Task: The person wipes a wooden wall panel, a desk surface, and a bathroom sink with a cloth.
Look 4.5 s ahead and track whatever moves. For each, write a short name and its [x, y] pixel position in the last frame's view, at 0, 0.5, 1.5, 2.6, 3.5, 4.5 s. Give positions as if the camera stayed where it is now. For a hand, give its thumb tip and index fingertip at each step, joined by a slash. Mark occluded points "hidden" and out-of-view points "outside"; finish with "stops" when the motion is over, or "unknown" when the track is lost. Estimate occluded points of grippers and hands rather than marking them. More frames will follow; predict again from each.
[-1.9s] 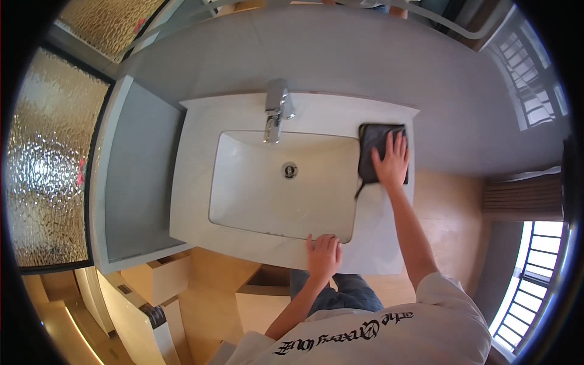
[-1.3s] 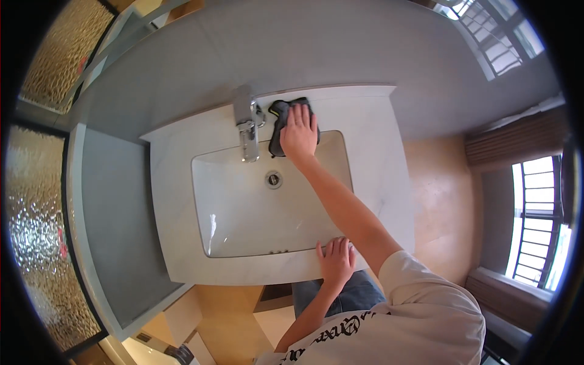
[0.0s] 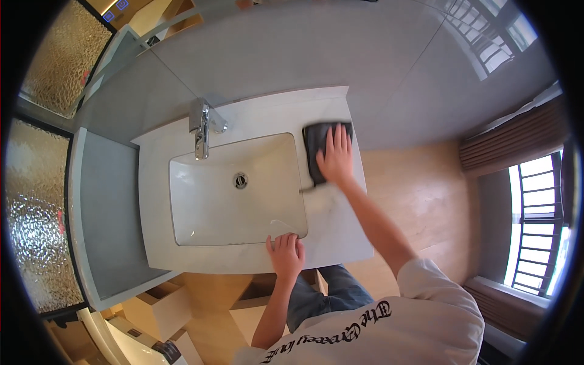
gray and yellow-green cloth: [327, 152] [328, 143] [331, 208] [269, 210] [287, 217] [217, 184]
left hand: [298, 241]/[296, 238] [301, 239]/[298, 236] [338, 234]/[324, 215] [185, 243]/[176, 233] [184, 245]/[175, 233] [186, 247]/[176, 234]
right hand: [320, 152]/[332, 129] [317, 141]/[329, 118] [330, 219]/[334, 194] [254, 217]/[257, 197] [283, 226]/[287, 220] [211, 182]/[220, 173]

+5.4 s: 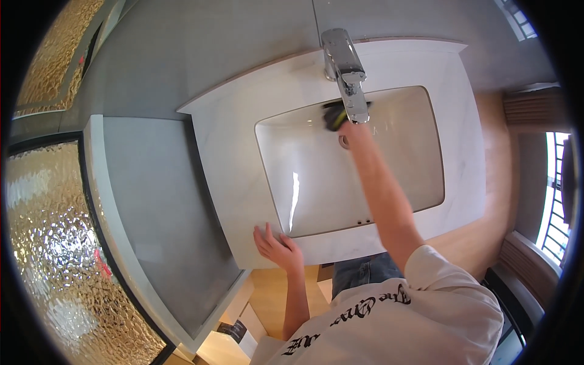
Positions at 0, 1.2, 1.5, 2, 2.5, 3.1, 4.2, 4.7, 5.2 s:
gray and yellow-green cloth: [344, 115] [395, 134] [316, 173] [383, 144] [347, 137] [406, 173] [457, 172] [436, 170] [487, 152]
right hand: [351, 99]/[342, 100] [394, 142]/[390, 125] [325, 181]/[309, 171] [387, 152]/[369, 143] [355, 141]/[335, 138] [406, 163]/[396, 158] [471, 185]/[467, 177] [446, 167]/[449, 156] [503, 166]/[508, 161]

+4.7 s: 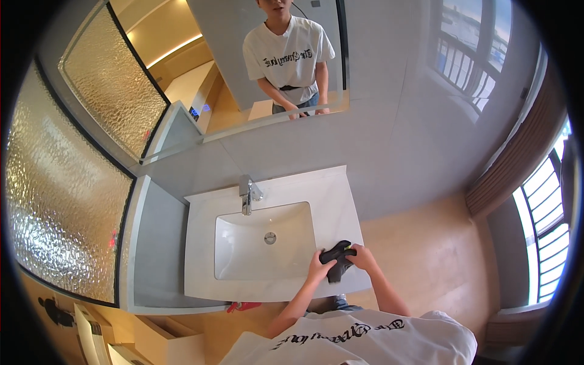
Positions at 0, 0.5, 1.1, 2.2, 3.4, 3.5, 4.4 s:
gray and yellow-green cloth: [338, 260] [336, 228] [341, 267] [343, 256] [336, 195] [339, 205] [341, 215]
left hand: [333, 260]/[325, 252] [309, 236]/[312, 225] [322, 278]/[325, 274] [320, 265]/[320, 263] [336, 280]/[330, 265] [336, 279]/[331, 265] [346, 250]/[344, 234]
right hand: [345, 257]/[351, 249] [359, 236]/[364, 231] [369, 282]/[370, 277] [363, 261]/[364, 259] [332, 203]/[342, 186] [336, 213]/[346, 196] [331, 222]/[343, 207]

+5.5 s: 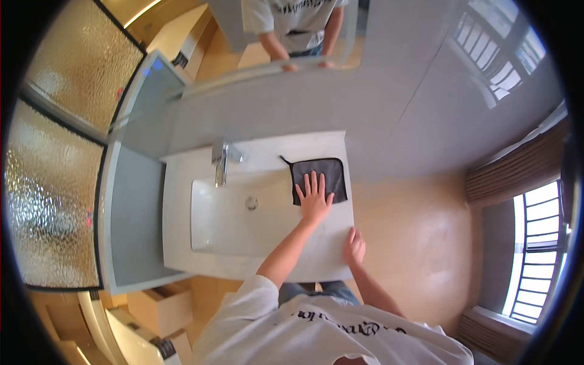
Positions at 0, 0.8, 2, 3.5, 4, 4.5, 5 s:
gray and yellow-green cloth: [318, 182] [313, 173] [205, 258] [221, 258] [304, 255] [193, 252] [208, 257]
left hand: [332, 195]/[321, 175] [327, 173]/[316, 157] [210, 248]/[194, 251] [221, 257]/[217, 264] [309, 248]/[295, 261] [183, 258]/[189, 253] [198, 257]/[200, 254]
right hand: [353, 229]/[350, 233] [355, 229]/[354, 233] [364, 214]/[367, 212] [366, 200]/[372, 198] [303, 237]/[292, 223] [285, 245]/[281, 234] [283, 244]/[283, 233]

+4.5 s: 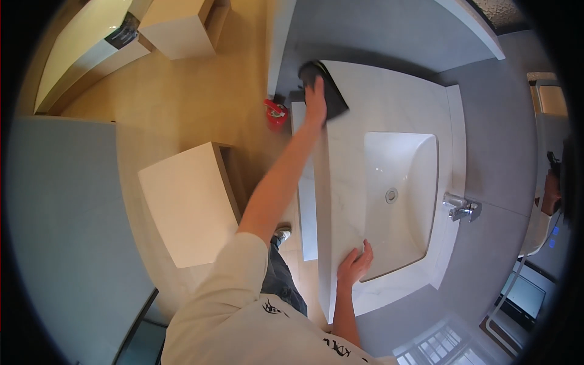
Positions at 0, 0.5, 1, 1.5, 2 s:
gray and yellow-green cloth: [322, 91] [318, 119] [331, 276] [337, 164] [329, 150]
left hand: [316, 78]/[313, 80] [323, 108]/[317, 101] [338, 277]/[325, 260] [348, 161]/[329, 144] [339, 148]/[321, 129]
right hand: [356, 250]/[366, 241] [357, 248]/[365, 241] [356, 237]/[367, 226] [354, 259]/[365, 245] [351, 261]/[361, 249]

